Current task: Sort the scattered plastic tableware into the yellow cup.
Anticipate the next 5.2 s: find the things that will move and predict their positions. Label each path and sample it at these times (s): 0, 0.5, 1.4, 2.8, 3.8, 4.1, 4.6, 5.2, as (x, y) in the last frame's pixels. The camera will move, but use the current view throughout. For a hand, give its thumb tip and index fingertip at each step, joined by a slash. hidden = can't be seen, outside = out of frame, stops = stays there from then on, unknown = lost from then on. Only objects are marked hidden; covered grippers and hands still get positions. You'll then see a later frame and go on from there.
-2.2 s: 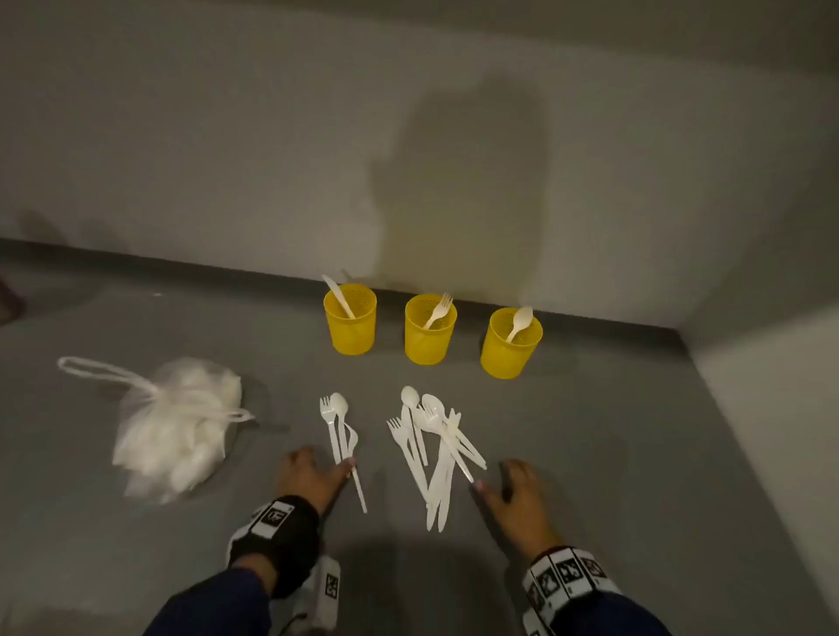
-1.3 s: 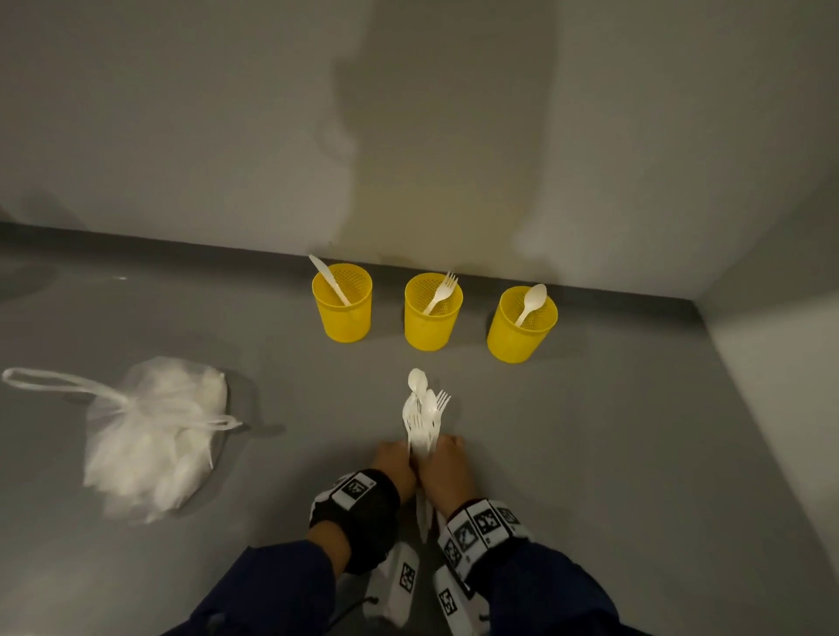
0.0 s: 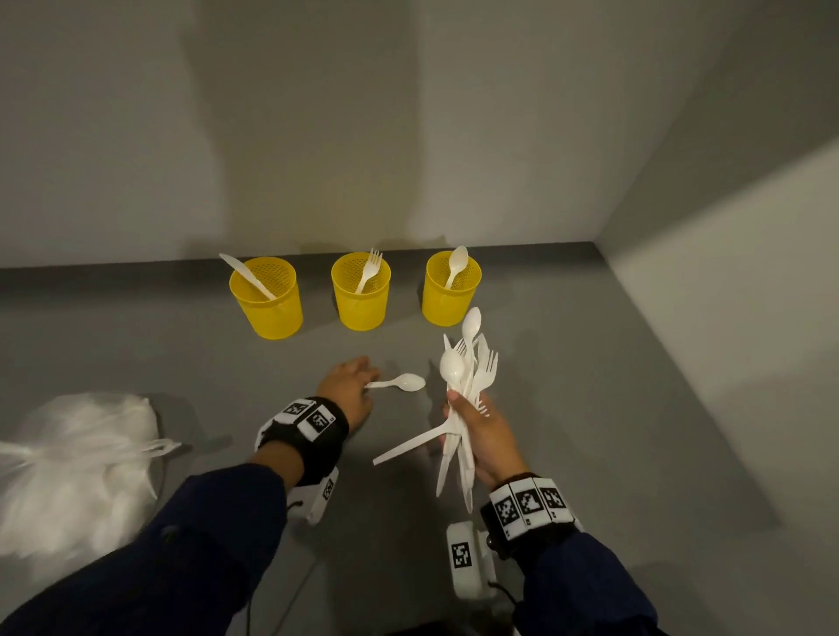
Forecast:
small bunch of white plastic cutlery: (464, 400) (480, 387) (486, 327) (488, 284) (495, 291) (521, 300) (514, 298) (520, 318)
white plastic spoon: (396, 383) (383, 390) (355, 262) (456, 255) hidden hidden hidden hidden
white plastic fork: (430, 435) (441, 428) (447, 368) (381, 261) (381, 255) hidden hidden hidden
white plastic spoon: (452, 378) (469, 366) (475, 307) (478, 272) (474, 281) (450, 234) hidden hidden
white plastic spoon: (471, 333) (495, 322) (501, 259) (510, 229) (510, 241) (534, 249) (510, 253) (456, 209)
left hand: (369, 395)/(377, 370) (355, 400)/(361, 404) (369, 278)/(368, 265) (367, 290)/(367, 289) (479, 289)/(475, 295) (448, 234)/(453, 234) (485, 251)/(485, 250) (443, 188)/(442, 187)
right hand: (449, 394)/(449, 391) (462, 385)/(463, 378) (466, 323)/(469, 312) (471, 280)/(475, 272) (474, 295)/(466, 286) (499, 299)/(500, 302) (496, 308)/(493, 305) (504, 321)/(501, 322)

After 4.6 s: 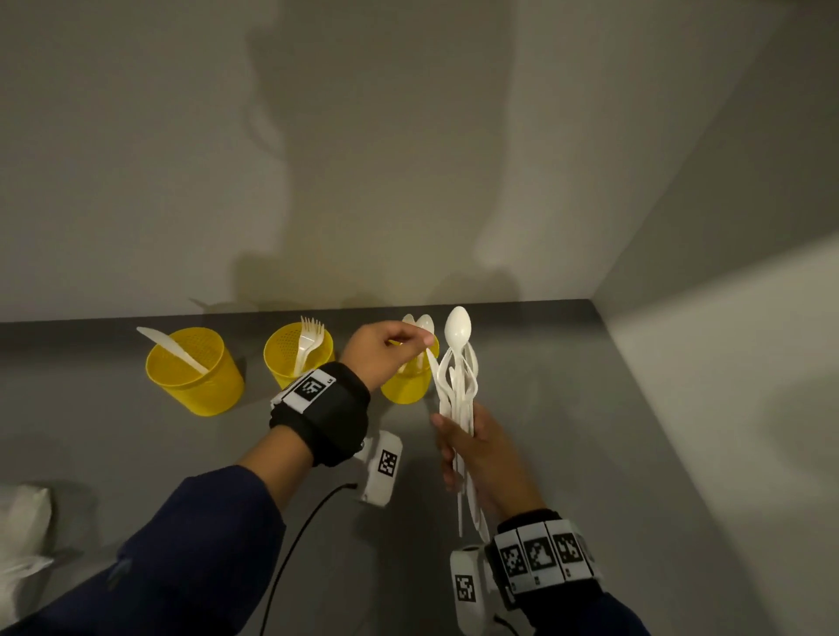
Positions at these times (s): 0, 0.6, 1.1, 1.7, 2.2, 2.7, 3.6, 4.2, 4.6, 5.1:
small bunch of white plastic cutlery: (460, 400) (468, 423) (473, 409) (384, 405) (374, 408) (372, 418) (384, 412) (403, 433) (333, 432) (312, 412)
white plastic spoon: (458, 344) (394, 289) hidden hidden hidden hidden hidden hidden hidden hidden
white plastic fork: hidden hidden (462, 376) (342, 354) (289, 336) hidden hidden hidden hidden hidden
white plastic fork: hidden hidden hidden hidden hidden (364, 383) (303, 367) (266, 357) stops
white plastic knife: hidden hidden hidden hidden (348, 388) (351, 389) (356, 391) (363, 411) (177, 351) (155, 349)
white plastic knife: hidden hidden hidden hidden hidden hidden hidden hidden (305, 477) (264, 455)
white plastic spoon: hidden hidden hidden hidden hidden hidden hidden hidden (326, 383) (318, 364)
white plastic fork: hidden hidden hidden hidden hidden (387, 396) (397, 390) (414, 399) (341, 398) (334, 383)
left hand: (431, 337)/(432, 335) (379, 264)/(375, 265) (426, 348)/(415, 348) (337, 349)/(337, 364) (284, 321)/(268, 314) (355, 375)/(367, 395) (299, 331)/(276, 309) (371, 404)/(371, 404) (169, 338)/(170, 324) (171, 351)/(143, 333)
right hand: (435, 414)/(434, 406) (446, 427)/(445, 427) (442, 412)/(453, 412) (367, 405)/(366, 413) (357, 410)/(355, 411) (352, 420)/(335, 417) (367, 407)/(350, 408) (381, 419)/(369, 418) (318, 426)/(307, 433) (291, 400)/(286, 398)

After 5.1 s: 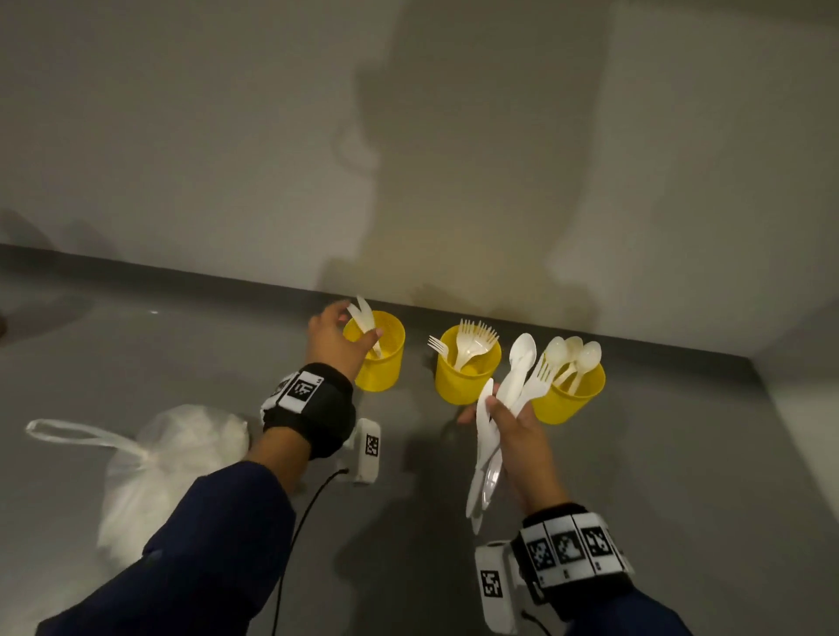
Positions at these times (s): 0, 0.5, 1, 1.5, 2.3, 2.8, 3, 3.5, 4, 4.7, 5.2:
small bunch of white plastic cutlery: (505, 413) (497, 414) (489, 417) (505, 441) (512, 443) (529, 446) (565, 449) (647, 460) (558, 443) hidden hidden
white plastic knife: (482, 443) (450, 440) (366, 325) (398, 486) (374, 306) (391, 326) (391, 326) (391, 326) (391, 326) (391, 326) hidden
white plastic spoon: (516, 370) (506, 370) (483, 370) (492, 398) (487, 414) (502, 412) (529, 403) (560, 360) hidden hidden hidden
pair of white plastic knives: hidden hidden hidden hidden (511, 446) (526, 445) (555, 453) (630, 467) (544, 444) (366, 309) (383, 330)
white plastic fork: (531, 391) (521, 390) (503, 400) (523, 417) (530, 420) (553, 417) (587, 424) (680, 442) (593, 418) (518, 399) (515, 349)
left hand: (379, 330)/(354, 309) (451, 439)/(450, 442) (362, 312)/(356, 303) (405, 384)/(401, 384) (373, 310)/(370, 309) (477, 400)/(473, 399) (527, 402)/(523, 407) (567, 358)/(536, 335) (551, 431)/(546, 434) (364, 303)/(363, 302) (405, 430)/(403, 445)
right hand: (489, 397)/(478, 394) (483, 390)/(474, 379) (473, 403)/(455, 415) (489, 425)/(482, 431) (499, 426)/(480, 430) (519, 420)/(502, 423) (555, 424)/(534, 418) (646, 435)/(608, 427) (556, 421)/(525, 441) (504, 412)/(501, 410) (499, 353)/(505, 365)

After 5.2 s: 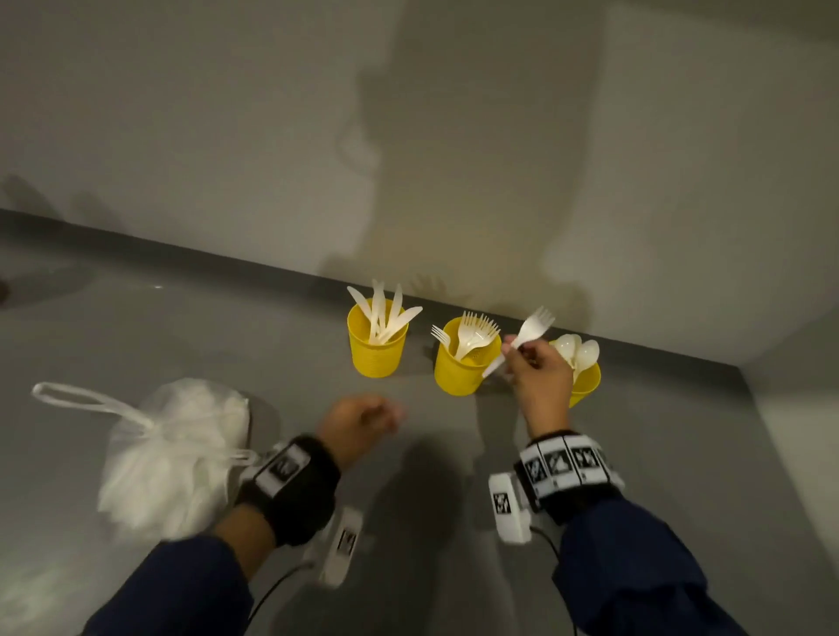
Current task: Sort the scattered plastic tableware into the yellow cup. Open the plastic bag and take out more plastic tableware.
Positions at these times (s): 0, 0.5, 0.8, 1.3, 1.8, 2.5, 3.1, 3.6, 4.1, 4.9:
translucent plastic bag: (177, 456) (177, 456) (177, 456) hidden hidden (487, 549) (484, 586) (484, 558) (482, 573) (473, 528)

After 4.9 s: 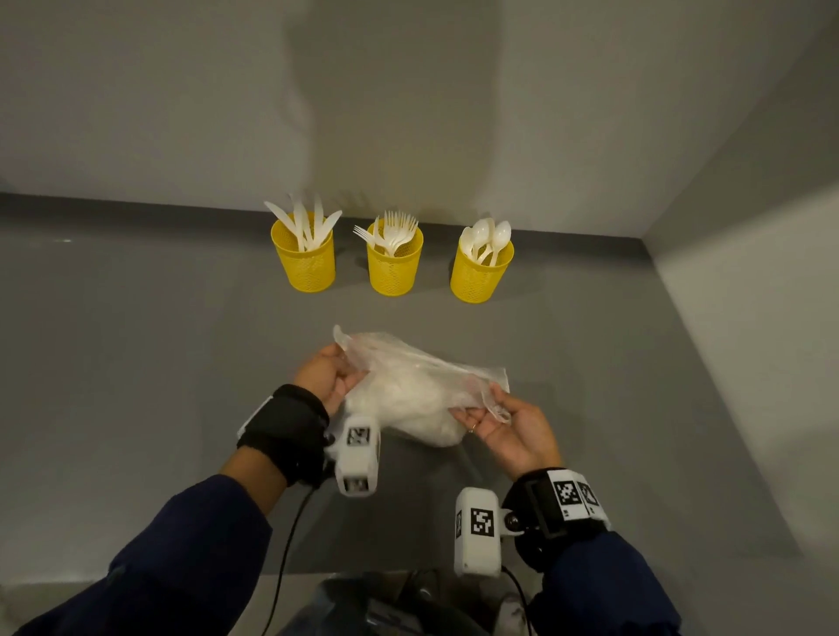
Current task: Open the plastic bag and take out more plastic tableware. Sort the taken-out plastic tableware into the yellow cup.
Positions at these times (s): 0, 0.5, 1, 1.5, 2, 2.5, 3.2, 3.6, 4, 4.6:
translucent plastic bag: (413, 391) (420, 405) (427, 404) (429, 394) (418, 399) (408, 394) (400, 415) stops
large bunch of white plastic cutlery: hidden (414, 392) (414, 392) (414, 392) (377, 386) (365, 381) (400, 316) (416, 301) (467, 264) (570, 248)
left hand: (354, 370)/(368, 344) (363, 372)/(364, 383) (367, 401)/(377, 377) (355, 407)/(364, 348) (342, 405)/(351, 340) (319, 388)/(331, 330) (328, 338)/(317, 319) (411, 317)/(406, 312) (455, 288)/(443, 284) (490, 210)/(485, 203)
right hand: (483, 388)/(474, 384) (490, 383)/(496, 378) (488, 416)/(482, 373) (432, 413)/(442, 379) (383, 410)/(384, 369) (386, 390)/(388, 388) (400, 320)/(394, 327) (404, 329)/(390, 320) (441, 292)/(437, 271) (535, 268)/(531, 259)

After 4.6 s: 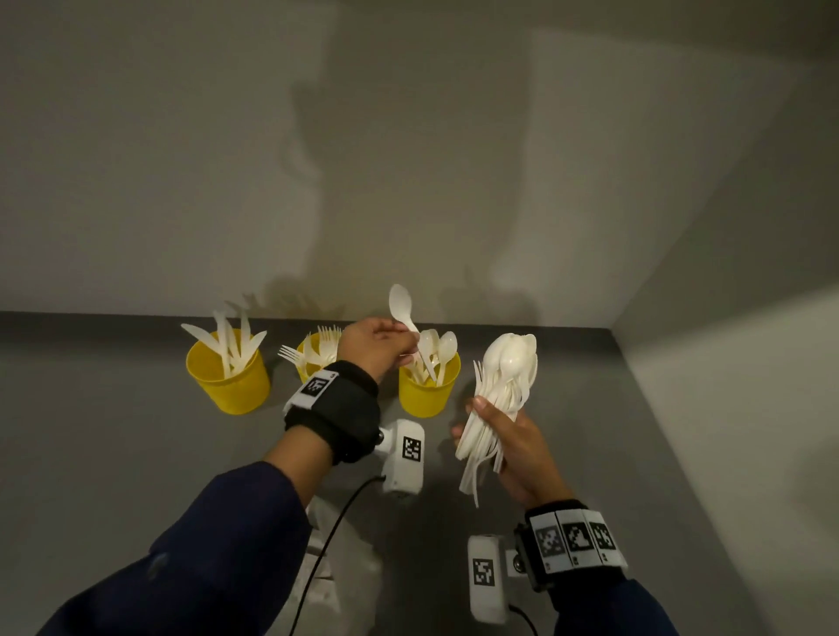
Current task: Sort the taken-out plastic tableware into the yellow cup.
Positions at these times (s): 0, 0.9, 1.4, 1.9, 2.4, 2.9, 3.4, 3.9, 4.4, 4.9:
large bunch of white plastic cutlery: (497, 397) (495, 392) (512, 394) (507, 395) (512, 397) (508, 397) (501, 396) (501, 391) (519, 400) (515, 397)
white plastic spoon: hidden (483, 372) (427, 325) hidden hidden hidden hidden hidden hidden hidden
white plastic spoon: hidden hidden (496, 367) (491, 371) (455, 350) (441, 366) hidden hidden hidden hidden
white plastic spoon: hidden hidden hidden hidden hidden hidden (481, 379) (474, 374) (427, 324) (437, 337)
left hand: (418, 337)/(411, 332) (482, 392)/(474, 389) (432, 339)/(428, 336) (443, 348)/(433, 338) (462, 352)/(461, 356) (435, 344)/(411, 322) (489, 396)/(470, 387) (476, 387)/(475, 390) (432, 330)/(425, 327) (452, 351)/(440, 338)
right hand: (471, 403)/(469, 389) (457, 408)/(465, 375) (480, 406)/(482, 389) (474, 407)/(479, 388) (482, 396)/(482, 386) (479, 405)/(480, 392) (461, 415)/(468, 382) (475, 398)/(475, 372) (493, 396)/(491, 394) (483, 399)/(484, 394)

